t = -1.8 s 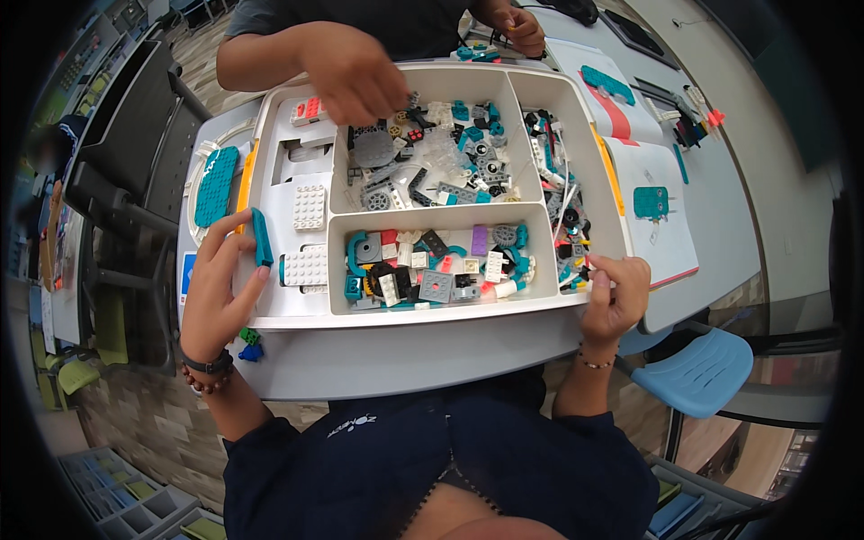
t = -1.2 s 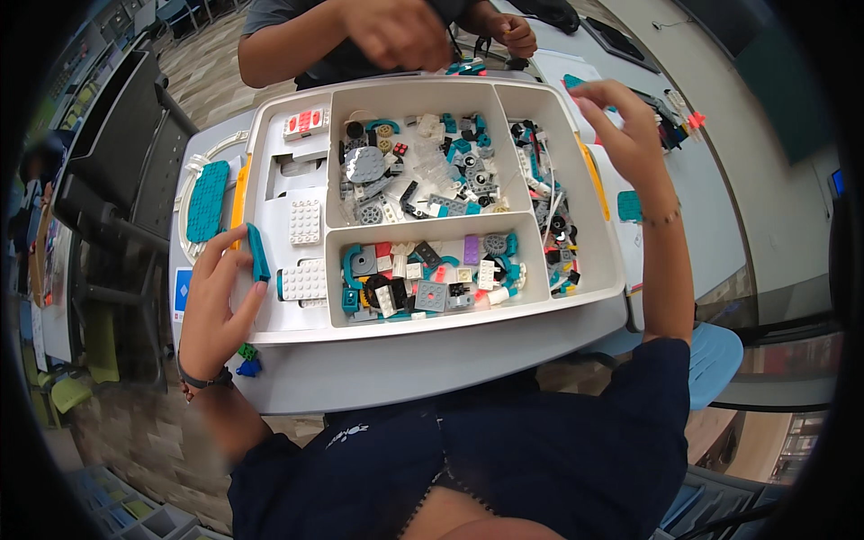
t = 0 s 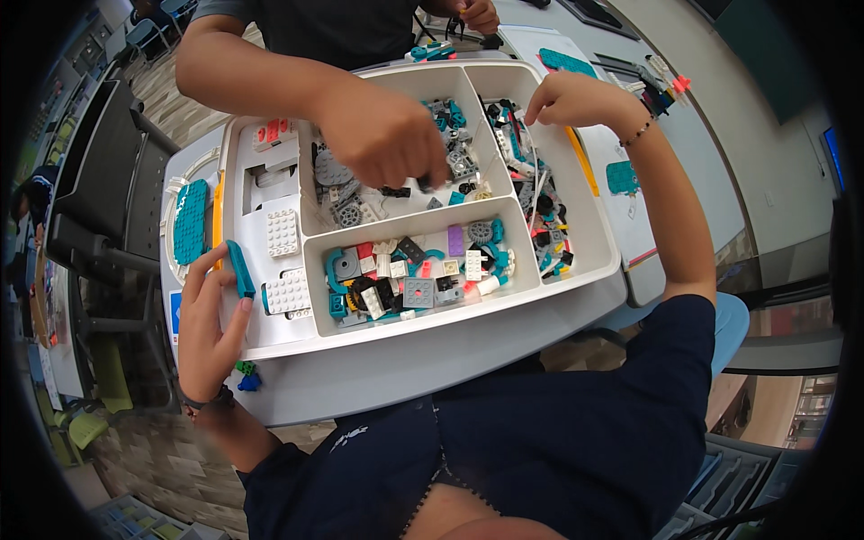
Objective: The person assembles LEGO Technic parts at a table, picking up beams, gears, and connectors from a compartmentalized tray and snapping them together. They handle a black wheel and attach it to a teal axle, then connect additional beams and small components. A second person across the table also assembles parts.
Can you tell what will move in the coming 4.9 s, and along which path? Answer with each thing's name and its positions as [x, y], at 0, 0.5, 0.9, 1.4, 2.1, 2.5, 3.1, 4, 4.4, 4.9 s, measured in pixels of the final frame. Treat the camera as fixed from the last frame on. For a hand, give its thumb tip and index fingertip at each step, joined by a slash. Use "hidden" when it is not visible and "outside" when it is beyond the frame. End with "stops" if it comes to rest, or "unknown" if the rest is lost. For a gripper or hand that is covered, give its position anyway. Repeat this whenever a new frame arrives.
right hand: [547, 117]/[535, 120] [542, 127]/[528, 131] [544, 120]/[533, 120] [568, 164]/[545, 153] [537, 56]/[526, 33] [460, 18]/outside [575, 126]/[558, 131] [575, 156]/[562, 155] [585, 148]/[572, 140] [582, 154]/[574, 139]

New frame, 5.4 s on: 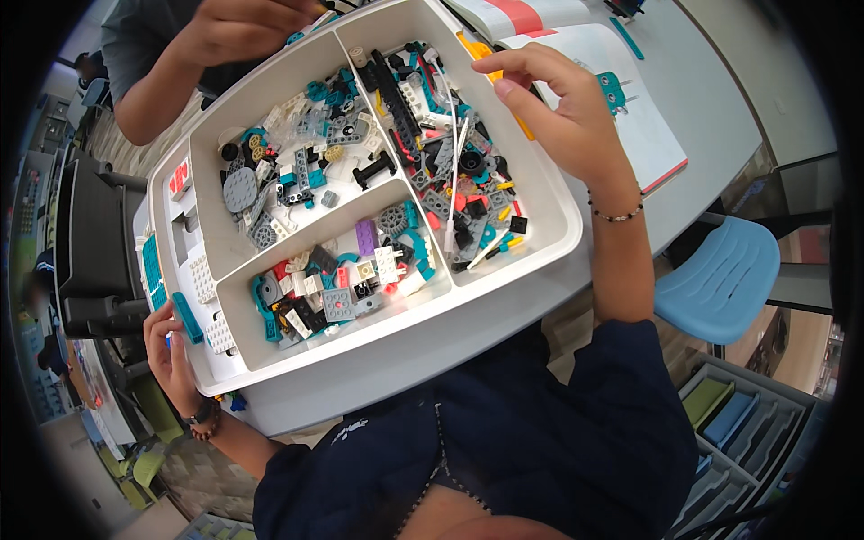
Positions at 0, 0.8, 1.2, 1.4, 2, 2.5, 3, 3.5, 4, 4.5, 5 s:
pair of long black Technic beams: [394, 105] [394, 105] [394, 105] [404, 102] [410, 82] [417, 58] [439, 233] [279, 369] [263, 337] [264, 348] [271, 340]
left hand: [176, 334]/[180, 328] [178, 334]/[183, 329] [180, 331]/[185, 325] [180, 332]/[184, 324] [180, 332]/[184, 323] [181, 331]/[184, 324] [187, 406]/[173, 331] [236, 341]/[272, 332] [245, 335]/[267, 326] [249, 342]/[273, 320] [245, 330]/[277, 316]
right hand: [503, 89]/[489, 71] [507, 88]/[490, 71] [441, 91]/[443, 82] [397, 93]/[415, 80] [393, 93]/[411, 76] [408, 37]/[434, 51] [534, 157]/[446, 216] [298, 348]/[284, 341] [268, 307]/[264, 282] [266, 326]/[248, 281] [272, 308]/[264, 272]

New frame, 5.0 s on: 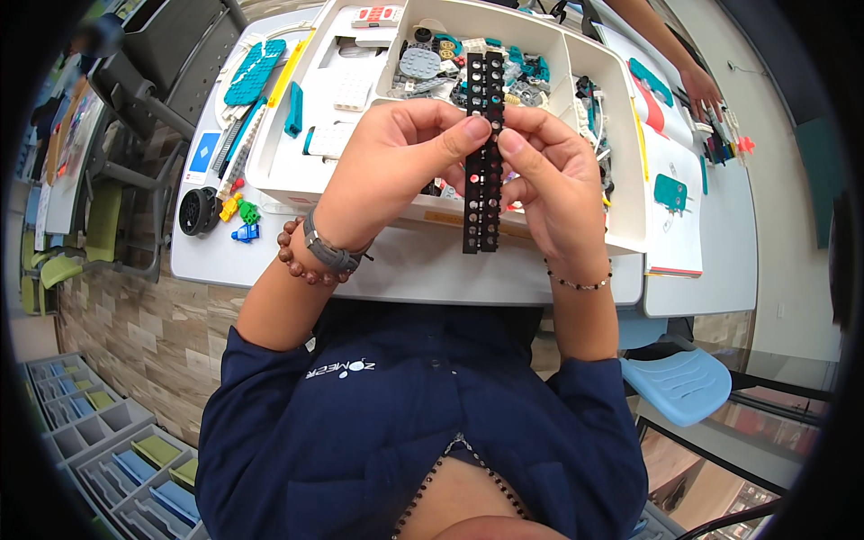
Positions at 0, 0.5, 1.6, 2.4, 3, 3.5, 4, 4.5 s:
pair of long black Technic beams: [482, 153] [498, 137] [586, 165] [484, 84] [424, 32] [476, 30] [568, 55] [578, 46]
bundle of long teal, white and black LEGO plates: [238, 146] [238, 146] [238, 146] [227, 128] [220, 114] [344, 45] [504, 41] [518, 28]
left hand: [484, 125]/[488, 145] [491, 132]/[477, 148] [583, 158]/[585, 166] [292, 66]/[284, 66] [232, 123]/[221, 123] [374, 36]/[379, 11] [548, 48]/[521, 22] [561, 47]/[542, 25]
right hand: [511, 133]/[492, 113] [516, 143]/[502, 120] [589, 176]/[580, 151] [518, 76]/[502, 52] [443, 1]/[427, 8] [491, 6]/[477, 7] [578, 40]/[561, 24] [578, 48]/[588, 47]

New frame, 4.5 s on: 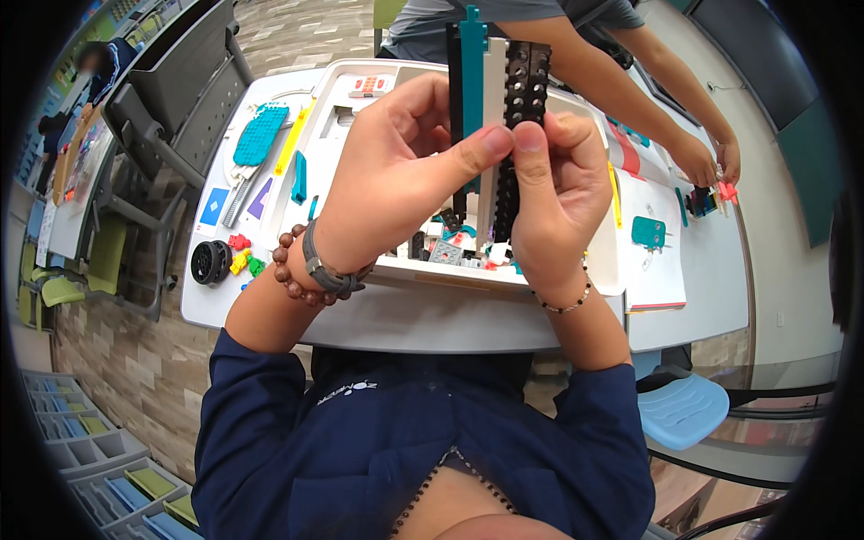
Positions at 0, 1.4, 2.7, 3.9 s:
pair of long black Technic beams: [518, 140] [504, 140] [568, 135] [542, 100]
bundle of long teal, white and black LEGO plates: [475, 124] [466, 125] [517, 161] [515, 153]
left hand: [509, 138]/[498, 114] [452, 87]/[499, 87] [521, 174]/[523, 125] [497, 139]/[501, 97]
right hand: [525, 135]/[536, 130] [505, 119]/[564, 48] [584, 104]/[609, 54] [560, 86]/[567, 63]

